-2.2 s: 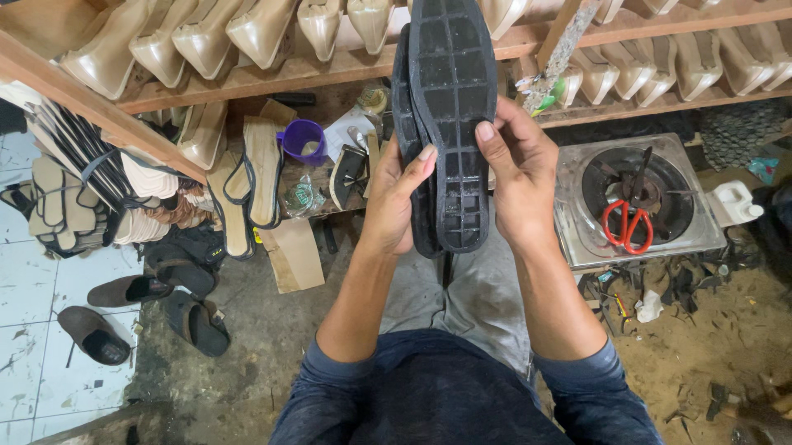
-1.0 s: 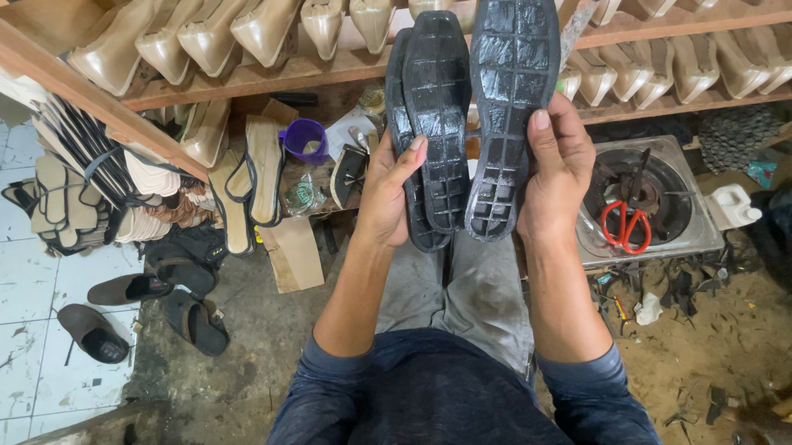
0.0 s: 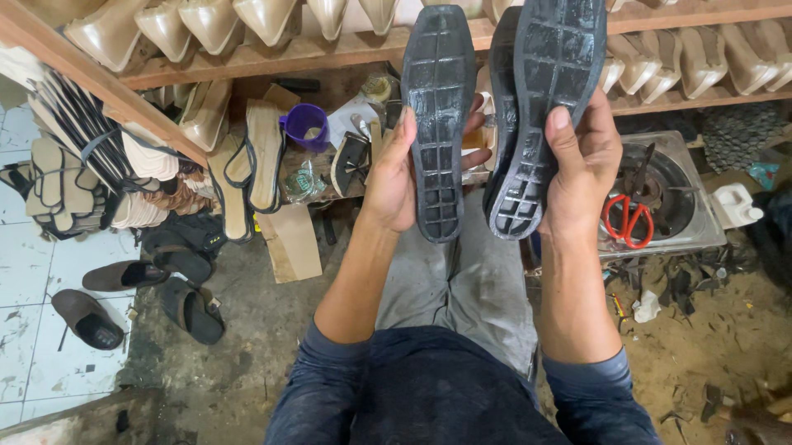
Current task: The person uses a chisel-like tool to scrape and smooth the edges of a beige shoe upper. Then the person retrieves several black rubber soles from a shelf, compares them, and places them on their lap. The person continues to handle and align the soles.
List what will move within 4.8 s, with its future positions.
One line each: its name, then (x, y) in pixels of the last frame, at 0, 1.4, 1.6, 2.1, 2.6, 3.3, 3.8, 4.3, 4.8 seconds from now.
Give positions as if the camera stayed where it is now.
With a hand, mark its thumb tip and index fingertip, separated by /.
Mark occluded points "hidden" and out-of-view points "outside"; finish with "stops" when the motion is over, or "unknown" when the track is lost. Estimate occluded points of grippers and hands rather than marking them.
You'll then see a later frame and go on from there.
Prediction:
black rubber sole: (551, 111) (396, 154) (385, 153) (380, 157) (321, 143) (411, 199) (443, 324) stops
black rubber sole: (505, 105) hidden hidden hidden (342, 214) (324, 135) (347, 153) (439, 257) (446, 278)
black rubber sole: (438, 121) (425, 152) (415, 150) (409, 150) (445, 210) (446, 214) (448, 218) (448, 218) (449, 206)
left hand: (404, 110)/(458, 92) (420, 176)/(419, 146) (413, 173)/(410, 140) (396, 168)/(395, 138) (300, 160)/(307, 126) (312, 156)/(331, 124) (322, 159)/(344, 119) (377, 247)/(366, 220) (394, 210)/(386, 197)
right hand: (556, 110)/(562, 80) (484, 234)/(499, 190) (417, 260)/(497, 194) (425, 243)/(509, 192) (485, 244)/(485, 190) (465, 267)/(485, 195) (463, 302)/(463, 244) (508, 289)/(497, 241) (509, 219)/(515, 203)

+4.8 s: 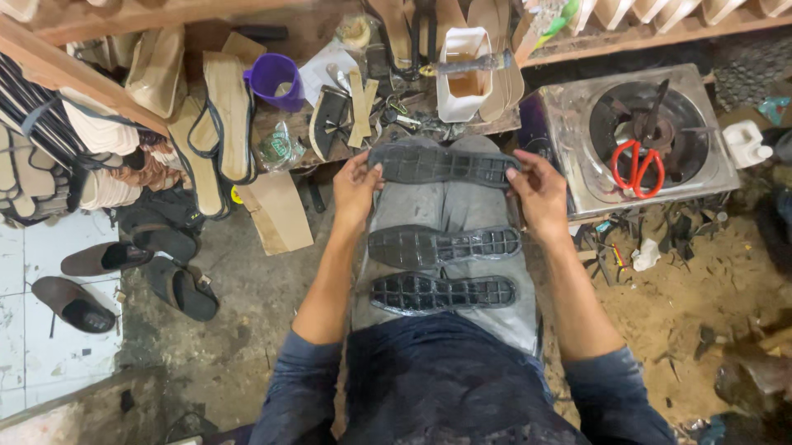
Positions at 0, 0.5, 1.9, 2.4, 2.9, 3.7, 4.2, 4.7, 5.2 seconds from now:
black rubber sole: (443, 245) (444, 223) stops
black rubber sole: hidden hidden hidden hidden hidden (433, 114) (455, 112) (415, 121) (415, 119)
black rubber sole: hidden hidden hidden hidden hidden (375, 105) (358, 98) (362, 121) (339, 114)
left hand: (381, 173)/(373, 159) (381, 217)/(379, 204) (248, 83)/(230, 48) unknown
right hand: (510, 177)/(517, 158) (506, 222)/(513, 205) (511, 195)/(508, 155) outside unknown

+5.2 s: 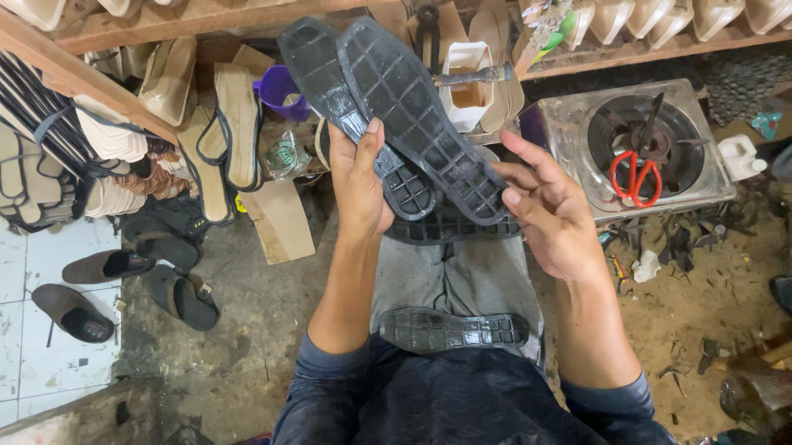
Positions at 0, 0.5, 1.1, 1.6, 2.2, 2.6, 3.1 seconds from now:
black rubber sole: (423, 121) (428, 129) (437, 278) (445, 290) (445, 290) (444, 281) (441, 288)
black rubber sole: (349, 117) (359, 127) (290, 128) (384, 179) (450, 340) stops
left hand: (374, 125)/(358, 95) (388, 137)/(376, 105) (254, 138)/(300, 100) (360, 192)/(376, 159) (392, 324)/(386, 305) (387, 279)/(373, 257) (406, 341)/(389, 311)
right hand: (505, 198)/(507, 138) (489, 187)/(486, 140) (469, 283)/(445, 262) (464, 264)/(463, 217) (510, 320)/(502, 300) (508, 285)/(522, 259) (497, 363)/(504, 319)

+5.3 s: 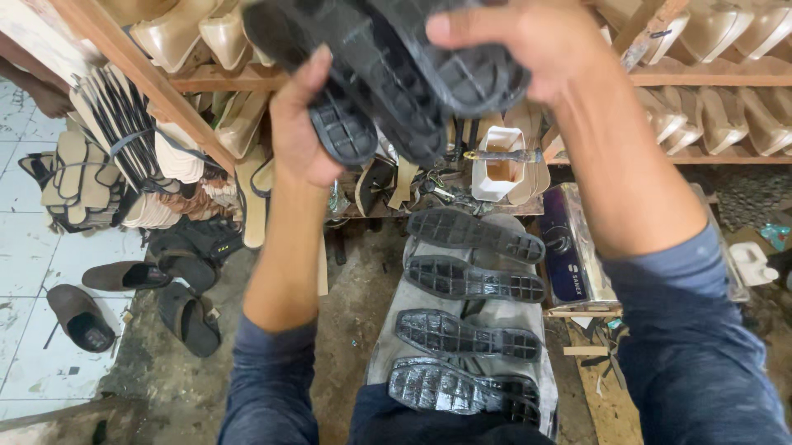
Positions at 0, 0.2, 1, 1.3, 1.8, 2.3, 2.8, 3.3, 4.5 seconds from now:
black rubber sole: (452, 43) (440, 119) (449, 263) (437, 253) (428, 244) (476, 235) (453, 275) (497, 279) (497, 279)
black rubber sole: (377, 74) (404, 167) (430, 211) (413, 200) (410, 199) (372, 256) (334, 253) (414, 232) (380, 252)
black rubber sole: (328, 105) (373, 221) (444, 308) (431, 297) (426, 290) (344, 291) (315, 294) (375, 269) (362, 274)
left hand: (316, 64)/(346, 46) (363, 180)/(388, 161) (439, 274)/(455, 252) (429, 271)/(434, 243) (419, 265)/(428, 236) (355, 283)/(366, 250) (324, 283)/(336, 246) (402, 269)/(410, 242) (355, 249)/(368, 227)
right hand: (439, 63)/outside (465, 160)/(442, 55) (491, 301)/(496, 238) (554, 250)/(548, 222) (462, 304)/(511, 219) (516, 275)/(575, 213) (490, 308)/(498, 243) (449, 299)/(507, 215) (451, 309)/(431, 270)

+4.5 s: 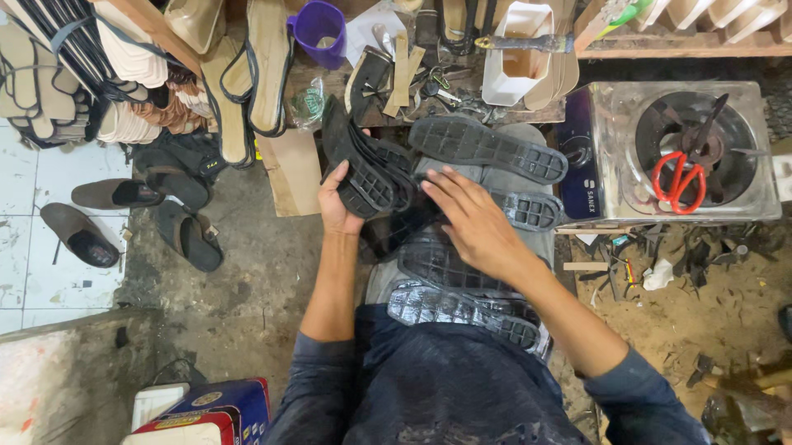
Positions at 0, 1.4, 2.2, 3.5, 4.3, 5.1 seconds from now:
black rubber sole: (452, 266) (452, 266) (467, 262) hidden hidden (458, 236)
black rubber sole: (371, 167) (426, 180) (460, 318) (460, 318) (460, 318) hidden
black rubber sole: hidden (353, 158) (341, 154) (415, 167) (410, 150) (444, 319)
black rubber sole: (353, 192) (340, 211) (322, 199) (378, 208) (388, 196) (330, 177)
left hand: (343, 164)/(358, 138) (349, 194)/(368, 181) (336, 178)/(354, 150) (356, 170)/(409, 142) (347, 152)/(410, 121) (297, 147)/(355, 117)
right hand: (449, 231)/(428, 187) (459, 223)/(510, 144) (481, 300)/(468, 260) (451, 240)/(503, 158) (445, 241)/(518, 156) (494, 352)/(487, 278)

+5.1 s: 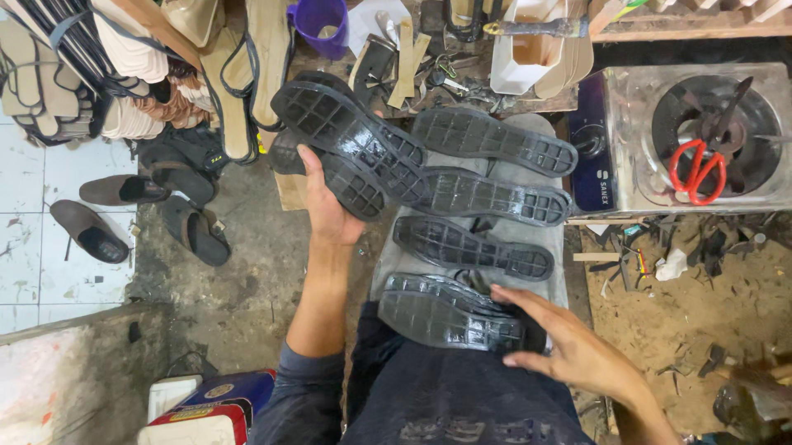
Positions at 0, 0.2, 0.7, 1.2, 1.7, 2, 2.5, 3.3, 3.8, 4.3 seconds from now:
black rubber sole: (349, 138) (390, 143) (412, 137) (420, 142) (416, 137) (417, 127) (431, 146) (493, 191) stops
black rubber sole: (394, 138) (439, 141) hidden hidden hidden hidden (398, 88) (389, 127) (440, 159) (462, 312)
black rubber sole: (334, 176) (380, 183) (399, 187) (402, 190) (401, 188) (402, 184) (393, 184) (376, 190) (377, 180) (363, 180)
left hand: (299, 145)/(359, 112) (332, 145)/(400, 115) (360, 145)/(427, 116) (368, 144)/(440, 118) (368, 145)/(436, 117) (375, 147)/(439, 115) (360, 142)/(416, 125) (337, 158)/(377, 118) (344, 151)/(360, 112) (333, 154)/(348, 107)
right hand: (505, 352)/(498, 277) (487, 269)/(510, 208) (460, 224)/(526, 142) (459, 232)/(535, 143) (459, 231)/(538, 140) (459, 230)/(538, 140) (492, 216)/(557, 120) (493, 210)/(534, 128) (487, 238)/(536, 148) (499, 322)/(492, 249)

